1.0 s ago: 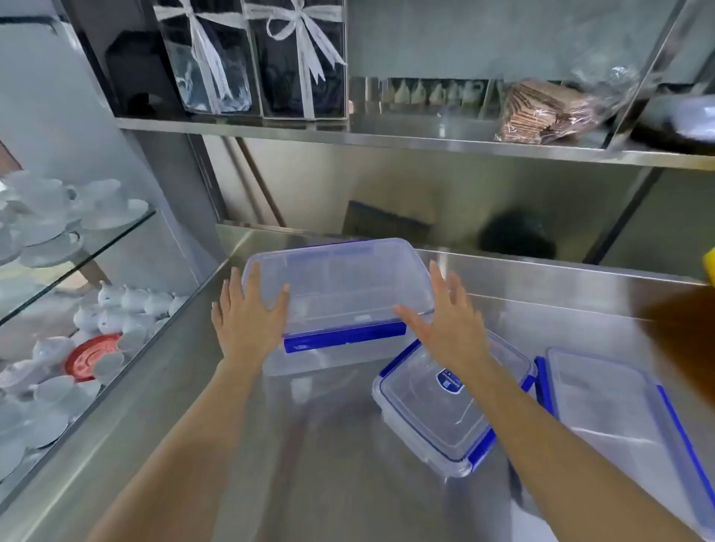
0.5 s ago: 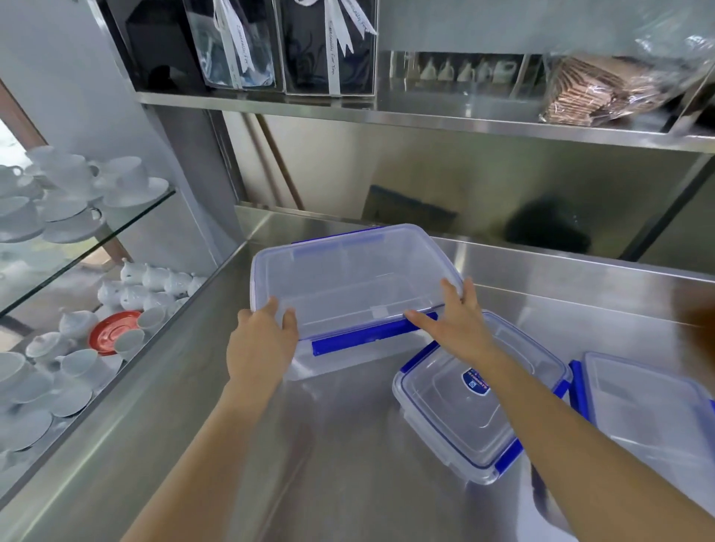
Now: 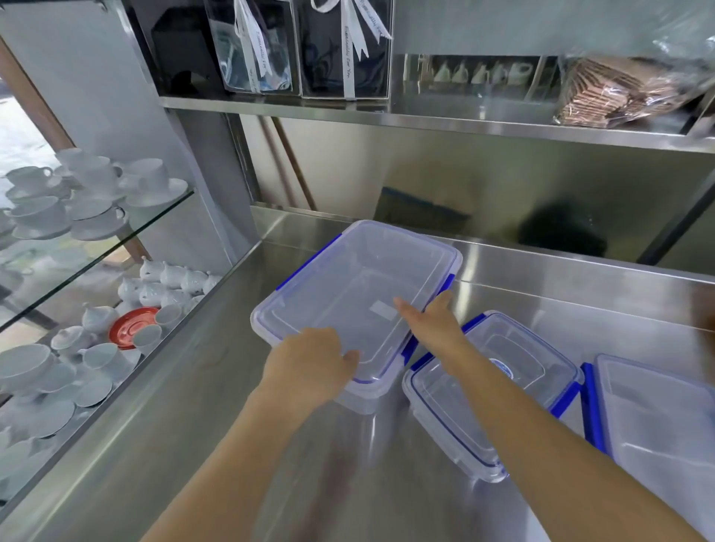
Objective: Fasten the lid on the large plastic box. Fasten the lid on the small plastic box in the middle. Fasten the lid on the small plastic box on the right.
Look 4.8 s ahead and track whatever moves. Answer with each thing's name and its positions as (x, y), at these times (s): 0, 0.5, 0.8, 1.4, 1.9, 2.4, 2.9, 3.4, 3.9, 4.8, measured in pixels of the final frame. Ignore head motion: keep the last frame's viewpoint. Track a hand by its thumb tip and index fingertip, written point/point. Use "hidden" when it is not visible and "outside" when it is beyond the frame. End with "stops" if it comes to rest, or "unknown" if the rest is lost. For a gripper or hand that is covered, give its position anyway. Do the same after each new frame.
large clear plastic box with blue clips: (360, 307) (361, 306) (354, 301) (342, 297) stops
small clear plastic box with blue label: (494, 389) (494, 389) (494, 389) (494, 389) (493, 390) (511, 364) (521, 358) (513, 356) stops
small plain clear plastic box with blue clips: (665, 447) (665, 447) (665, 447) (665, 447) (665, 447) (665, 447) (665, 447) (652, 442) (663, 403) (681, 381)
left hand: (350, 341)/(331, 349) (306, 296)/(289, 279) (301, 299)/(285, 280) (429, 292)/(421, 271) (497, 384)/(469, 335) (516, 377)/(485, 328) (544, 362)/(523, 323) (693, 486)/(625, 402) (705, 442)/(638, 373) (699, 425)/(633, 380)
right hand: (398, 296)/(430, 290) (377, 317)/(416, 290) (378, 307)/(400, 285) (473, 347)/(497, 327) (501, 404)/(551, 386) (556, 369)/(554, 348) (609, 353)/(616, 343) (708, 464)/outside outside outside

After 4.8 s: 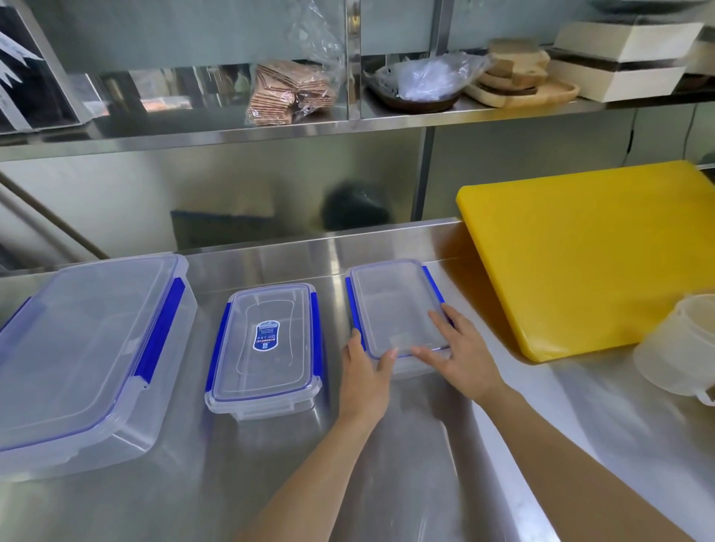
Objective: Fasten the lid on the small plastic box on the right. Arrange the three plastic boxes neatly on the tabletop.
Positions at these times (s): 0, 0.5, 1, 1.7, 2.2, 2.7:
small clear plastic box with blue label: (267, 346) (267, 346) (265, 346) (273, 314) (265, 307) (242, 311)
small plain clear plastic box with blue clips: (397, 313) (397, 288) stops
left hand: (394, 345)/(360, 327) (388, 311)/(355, 292) (302, 287)/(297, 280) (265, 326)/(229, 304) (258, 316)/(230, 299) (75, 334)/(31, 319)
right hand: (412, 345)/(430, 306) (404, 322)/(427, 278) (347, 333)/(358, 301) (288, 360)/(294, 305) (282, 350)/(290, 299) (74, 450)/(136, 350)

